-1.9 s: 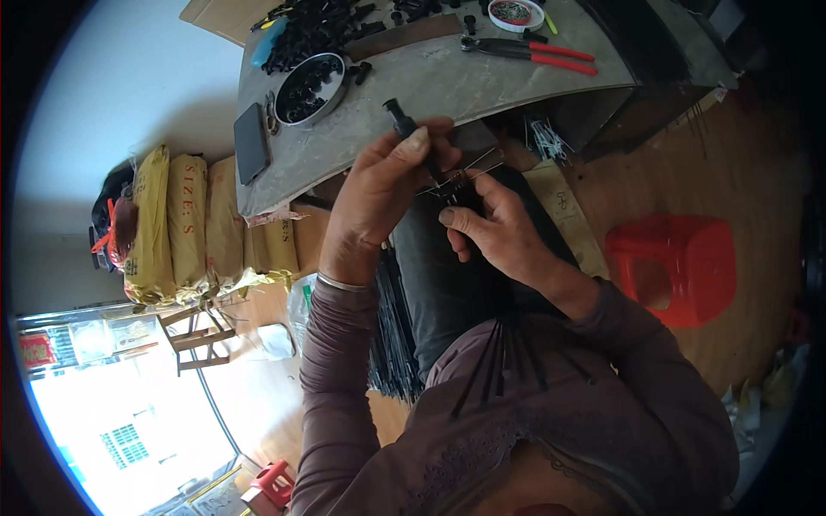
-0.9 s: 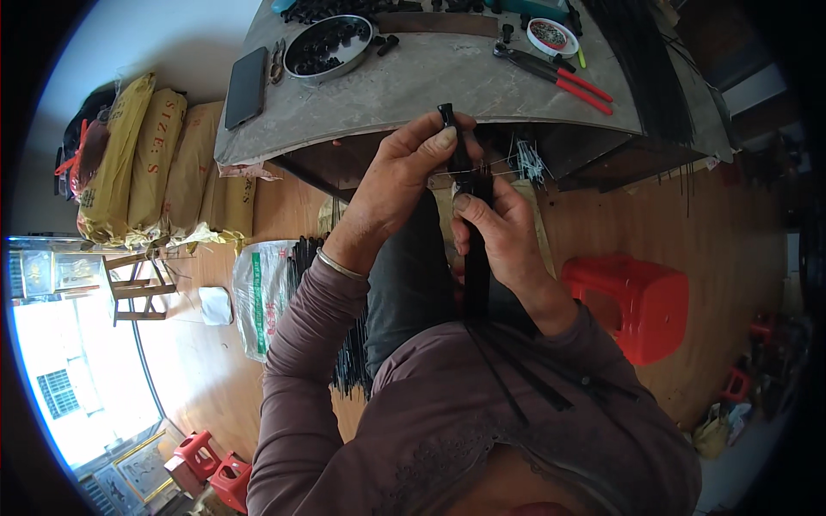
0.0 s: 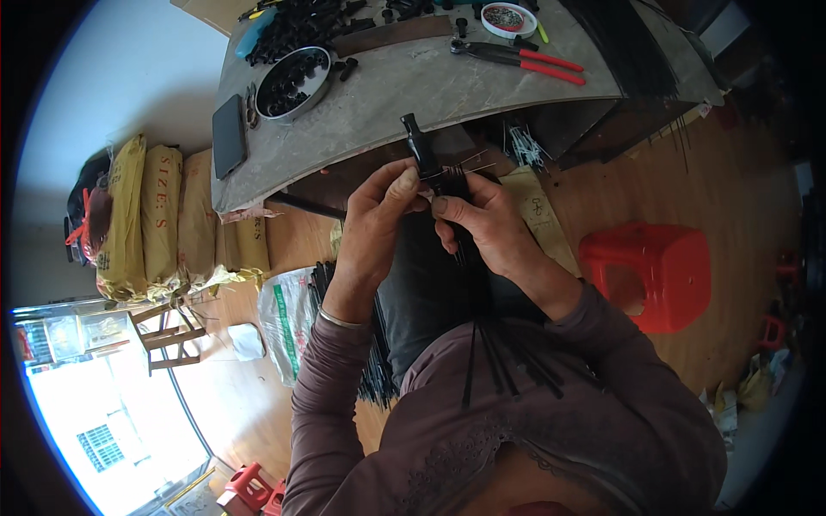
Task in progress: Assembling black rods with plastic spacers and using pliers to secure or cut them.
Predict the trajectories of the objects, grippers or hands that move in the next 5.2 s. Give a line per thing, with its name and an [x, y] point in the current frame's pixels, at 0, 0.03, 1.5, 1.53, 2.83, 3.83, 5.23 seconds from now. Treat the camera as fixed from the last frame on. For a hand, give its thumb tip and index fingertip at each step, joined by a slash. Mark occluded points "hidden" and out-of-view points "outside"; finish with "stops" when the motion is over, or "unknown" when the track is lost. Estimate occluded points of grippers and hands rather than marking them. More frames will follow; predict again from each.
black plastic sleeve: [419, 146] [419, 146] [416, 151] [417, 151] [422, 156] [421, 152] [433, 161]
thin metal wire: [454, 170] [454, 171] [446, 177] [447, 177] [457, 178] [456, 172] [470, 183]
left hand: [410, 168]/[425, 160] [411, 169]/[425, 161] [435, 193]/[423, 169] [435, 194]/[422, 169] [431, 202]/[430, 176] [429, 195]/[429, 169] [443, 217]/[441, 189]
right hand: [436, 200]/[430, 196] [435, 200]/[429, 196] [432, 214]/[425, 189] [431, 217]/[425, 190] [442, 216]/[422, 193] [428, 225]/[441, 215] [449, 243]/[445, 233]

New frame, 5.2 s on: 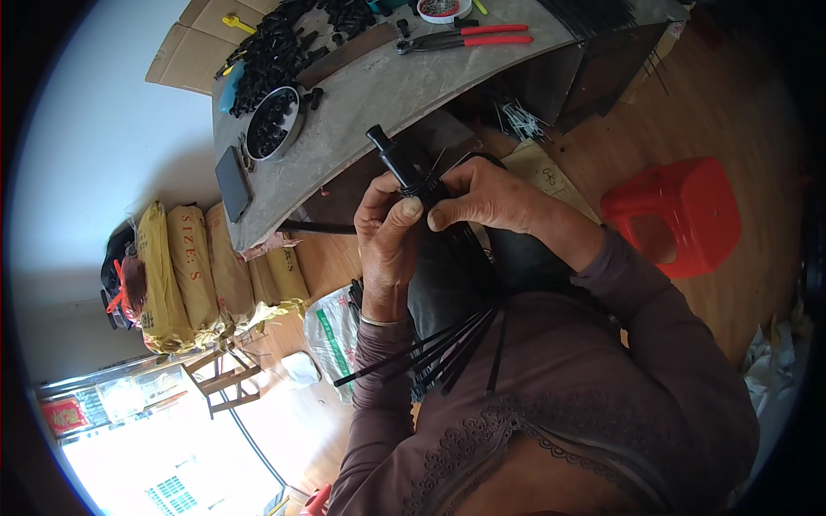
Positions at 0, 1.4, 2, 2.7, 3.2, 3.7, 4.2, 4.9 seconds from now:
bundle of black rods: [465, 255] [457, 218] [420, 210] [420, 206] [419, 212] [420, 207] [425, 206] [421, 212]
black plastic sleeve: [395, 157] [407, 131] [384, 116] [381, 128] [375, 138] [379, 140] [384, 132] [383, 143]
thin metal wire: [435, 168] hidden [422, 134] [416, 147] [413, 157] [420, 153] [422, 155] [417, 165]
left hand: [415, 205]/[409, 181] [428, 311]/[446, 222] [402, 146]/[389, 135] [401, 164]/[386, 150] [398, 165]/[389, 156] [395, 169]/[389, 155] [385, 155]/[413, 146] [382, 165]/[417, 153]
right hand: [428, 226]/[431, 220] [424, 175]/[423, 175] [403, 160]/[404, 134] [410, 171]/[417, 181] [404, 182]/[418, 192] [411, 185]/[426, 187] [409, 188]/[402, 159] [408, 195]/[393, 168]

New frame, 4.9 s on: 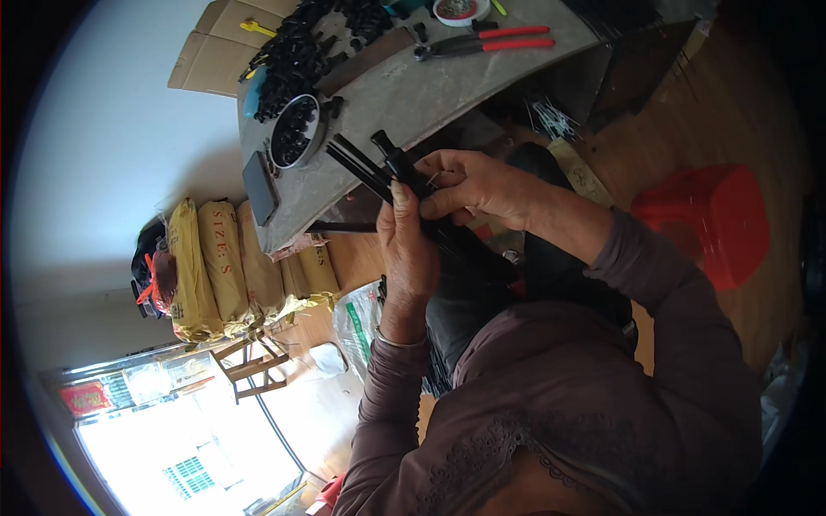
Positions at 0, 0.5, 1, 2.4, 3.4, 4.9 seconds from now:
bundle of black rods: [436, 228] [437, 229] [441, 232] [402, 233] [411, 227] [424, 248]
black plastic sleeve: [398, 160] [385, 158] [380, 158] [359, 168] [373, 166] [392, 189]
red-handled pliers: [479, 43] [479, 43] [479, 43] [483, 176] [490, 195] [518, 252]
thin metal wire: [434, 179] [423, 178] [424, 176] [397, 187] hidden [429, 219]
left hand: [395, 184]/[432, 168] [383, 174]/[416, 167] [381, 178]/[407, 160] [367, 188]/[402, 188] [375, 192]/[418, 187] [383, 221]/[435, 212]
right hand: [423, 211]/[411, 181] [429, 191]/[424, 163] [443, 166]/[445, 168] [516, 183]/[517, 159] [522, 209]/[496, 187] [525, 274]/[526, 279]

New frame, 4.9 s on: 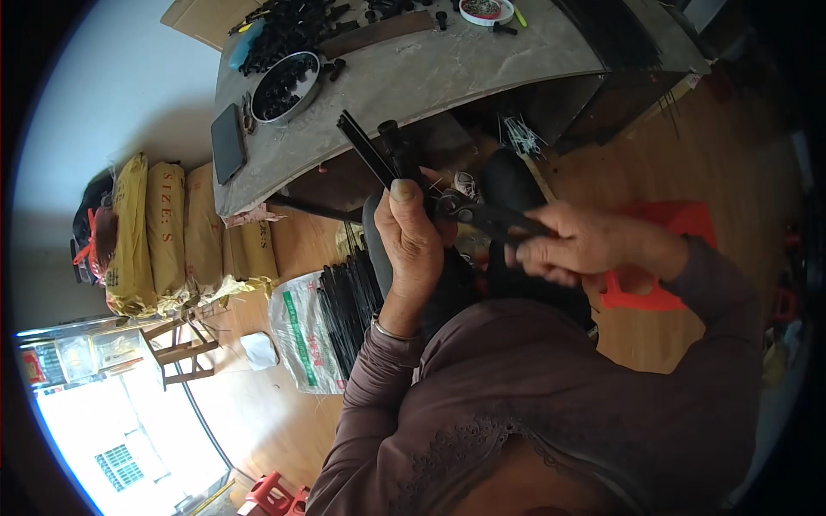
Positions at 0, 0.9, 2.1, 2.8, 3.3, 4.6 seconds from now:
black plastic sleeve: [400, 152] [409, 139] [382, 136] [381, 135] [379, 148] [380, 156]
red-handled pliers: [523, 232] [543, 222] [499, 184] [519, 208] [516, 208] [523, 199]
left hand: [389, 181]/[435, 185] [395, 166]/[451, 179] [411, 147]/[423, 164] [388, 147]/[429, 162] [362, 162]/[423, 176] [382, 181]/[427, 179]
right hand: [522, 257]/[517, 265] [515, 234]/[545, 262] [522, 199]/[522, 180] [532, 259]/[514, 247] [527, 242]/[523, 228] [532, 227]/[522, 194]

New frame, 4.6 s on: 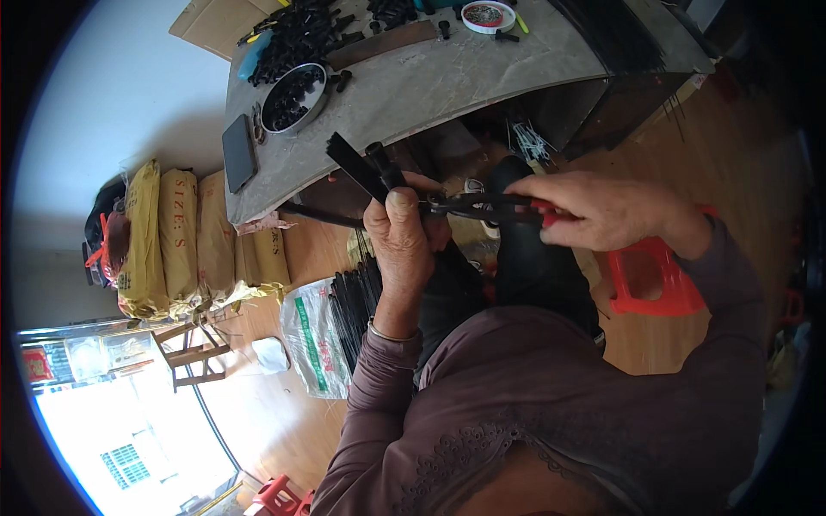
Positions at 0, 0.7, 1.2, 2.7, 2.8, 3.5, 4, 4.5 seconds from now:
bundle of black rods: [419, 235] [417, 231] [415, 220] [436, 182] [438, 181] [432, 188] [409, 218] [394, 224]
black plastic sleeve: [386, 168] [402, 160] [403, 155] [423, 120] [425, 117] [417, 120] [373, 148] [364, 158]
red-handled pliers: [523, 210] [525, 235] [518, 237] [477, 14] [479, 13] outside [463, 107] [433, 168]
left hand: [388, 193]/[433, 189] [395, 186]/[440, 188] [391, 179]/[447, 191] [416, 132]/[453, 148] [417, 130]/[454, 146] [409, 133]/[450, 149] [357, 169]/[408, 149] [353, 180]/[400, 165]
right hand: [535, 236]/[526, 204] [538, 266]/[529, 253] [518, 255]/[513, 273] [480, 18]/[485, 13] [481, 17]/[486, 13] [480, 1]/outside [437, 131]/[438, 149] [402, 182]/[398, 191]

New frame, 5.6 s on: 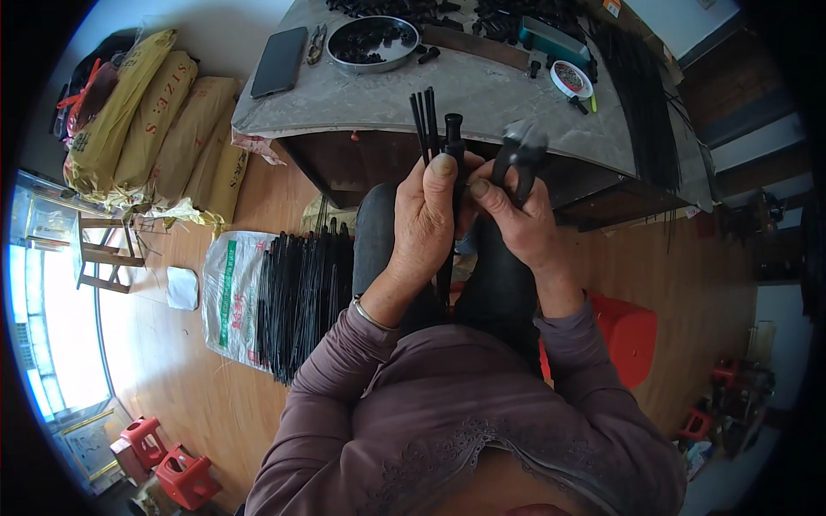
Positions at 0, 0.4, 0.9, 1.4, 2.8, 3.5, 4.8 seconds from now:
bundle of black rods: [441, 206] [450, 206] [455, 203] [457, 204] [456, 207] [324, 130] [471, 219]
black plastic sleeve: [453, 138] [468, 130] [476, 144] [475, 140] [472, 132] [204, 87] hidden
red-handled pliers: [511, 193] [511, 196] [537, 257] [535, 263] [540, 230] [534, 105] [534, 105]
left hand: [443, 154]/[473, 165] [450, 153]/[483, 174] [456, 144]/[493, 191] [453, 143]/[493, 196] [454, 131]/[487, 178] [194, 78]/[250, 89] [475, 167]/[471, 168]
right hand: [472, 186]/[467, 188] [486, 193]/[484, 185] [524, 279]/[518, 281] [524, 275]/[501, 272] [519, 248]/[528, 251] [487, 206]/[485, 203] [468, 202]/[475, 199]

